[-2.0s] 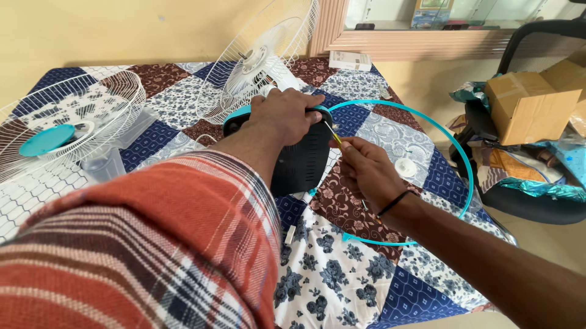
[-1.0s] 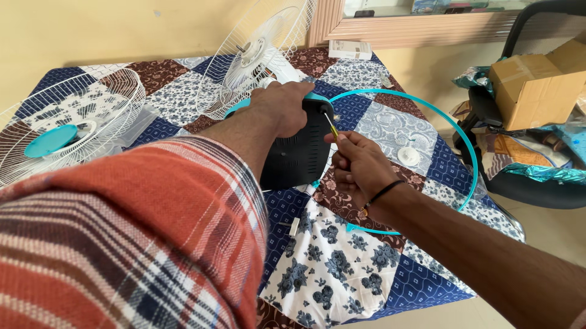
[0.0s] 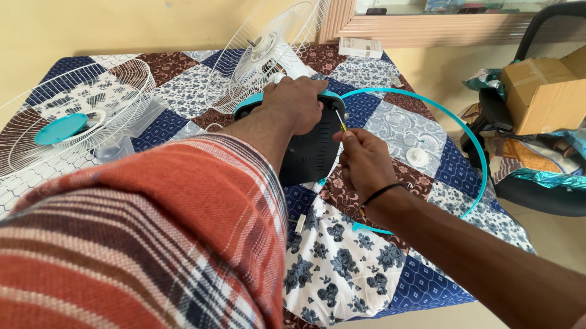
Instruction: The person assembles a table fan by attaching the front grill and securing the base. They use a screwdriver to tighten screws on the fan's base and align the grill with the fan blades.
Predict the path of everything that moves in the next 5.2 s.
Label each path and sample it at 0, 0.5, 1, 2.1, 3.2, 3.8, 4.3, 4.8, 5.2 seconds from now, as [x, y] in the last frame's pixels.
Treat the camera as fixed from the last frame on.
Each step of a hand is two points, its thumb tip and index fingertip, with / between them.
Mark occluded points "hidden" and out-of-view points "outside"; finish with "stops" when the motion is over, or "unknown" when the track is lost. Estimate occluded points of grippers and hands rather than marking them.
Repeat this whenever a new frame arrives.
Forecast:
yellow-handled screwdriver: [345, 131] [351, 131] [356, 126] [353, 131] [349, 134] [349, 138] [341, 142] [345, 142] [346, 142]
left hand: [319, 106]/[325, 85] [318, 107]/[326, 86] [319, 111]/[323, 80] [263, 123]/[250, 93] stops
right hand: [346, 134]/[334, 140] [346, 130]/[346, 130] [352, 134]/[354, 124] [358, 140]/[348, 145] [354, 144]/[341, 143] [353, 143]/[337, 145] [345, 144]/[331, 146] [351, 143]/[335, 147] [351, 146]/[336, 148]

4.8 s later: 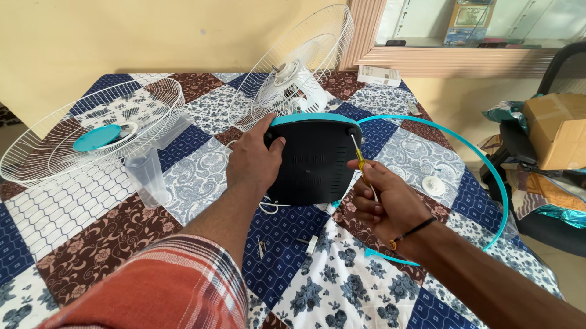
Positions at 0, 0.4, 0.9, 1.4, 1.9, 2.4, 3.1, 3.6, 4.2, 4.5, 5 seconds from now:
yellow-handled screwdriver: [362, 164] [363, 164] [362, 163] [361, 163] [364, 157] [366, 153] [366, 162] [363, 159] [364, 162] [364, 163] [362, 155]
left hand: [283, 141]/[272, 117] [282, 141]/[271, 115] [282, 141]/[270, 116] [311, 150]/[314, 104] [336, 138]/[338, 118] [337, 139]/[338, 119] [340, 138]/[338, 120] [342, 137]/[338, 119] [348, 135]/[336, 119] stops
right hand: [368, 165]/[352, 168] [367, 168]/[352, 169] [368, 167]/[353, 168] [366, 164]/[351, 165] [362, 163]/[354, 163] [367, 161]/[361, 160] [372, 161]/[357, 168] stops

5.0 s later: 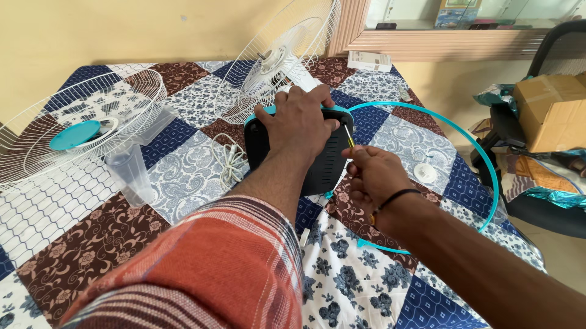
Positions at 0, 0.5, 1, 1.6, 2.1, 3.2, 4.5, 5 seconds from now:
yellow-handled screwdriver: [353, 146] [357, 144] [354, 158] [350, 146] [356, 151] [355, 150] [368, 144] [354, 149]
right hand: [355, 150]/[345, 156] [356, 147]/[356, 150] [354, 154]/[342, 164] [346, 154]/[343, 164] [348, 155]/[348, 166] [362, 150]/[347, 161] [361, 145]/[363, 144] [361, 149]/[345, 154]

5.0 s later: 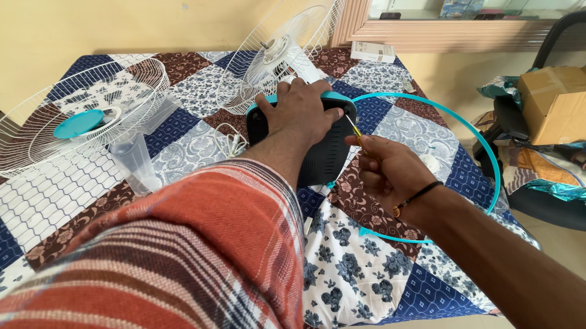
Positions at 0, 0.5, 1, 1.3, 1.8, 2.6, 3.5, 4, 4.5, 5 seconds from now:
yellow-handled screwdriver: [358, 137] [360, 138] [360, 136] [359, 134] [369, 137] [361, 132] [366, 151] [364, 145] [362, 143] [356, 136]
left hand: [340, 115]/[329, 93] [341, 116]/[327, 90] [341, 114]/[330, 95] [340, 115]/[330, 92] [336, 118]/[327, 92] [333, 117]/[326, 94] [339, 118]/[324, 90] [340, 118]/[324, 91] [340, 116]/[324, 91] [325, 117]/[326, 93]
right hand: [365, 137]/[349, 143] [367, 139]/[350, 145] [366, 138]/[350, 143] [363, 140]/[351, 144] [363, 143]/[366, 133] [359, 135]/[354, 140] [375, 150]/[355, 153] [372, 139]/[349, 146] [370, 139]/[350, 145] [356, 141]/[345, 148]

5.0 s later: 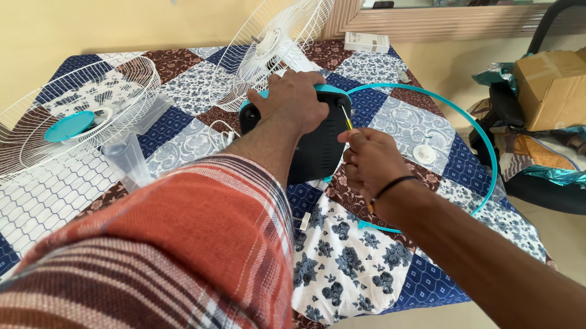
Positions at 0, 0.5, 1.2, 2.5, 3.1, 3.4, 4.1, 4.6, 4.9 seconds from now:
yellow-handled screwdriver: [351, 128] [361, 124] [360, 141] [351, 135] [351, 135] [351, 134] [363, 141] [357, 136] [356, 134]
left hand: [319, 110]/[320, 86] [320, 116]/[320, 80] [333, 108]/[316, 82] stops
right hand: [351, 134]/[341, 141] [361, 135]/[366, 132] [369, 135]/[349, 152] [356, 136]/[345, 144] [355, 139]/[344, 146] [358, 136]/[344, 143] [374, 136]/[350, 153] [366, 134]/[347, 147] [364, 132]/[344, 143]

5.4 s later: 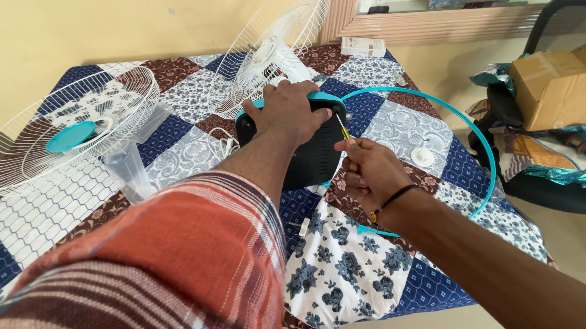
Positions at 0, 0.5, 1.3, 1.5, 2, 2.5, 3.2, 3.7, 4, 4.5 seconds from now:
yellow-handled screwdriver: [347, 137] [356, 131] [359, 147] [358, 149] [351, 144] [349, 144] [343, 148] stops
right hand: [350, 143]/[339, 150] [354, 138]/[357, 136] [367, 148]/[348, 152] [370, 149]/[345, 157] [359, 145]/[339, 148] [359, 145]/[339, 150] [351, 151]/[332, 151] stops

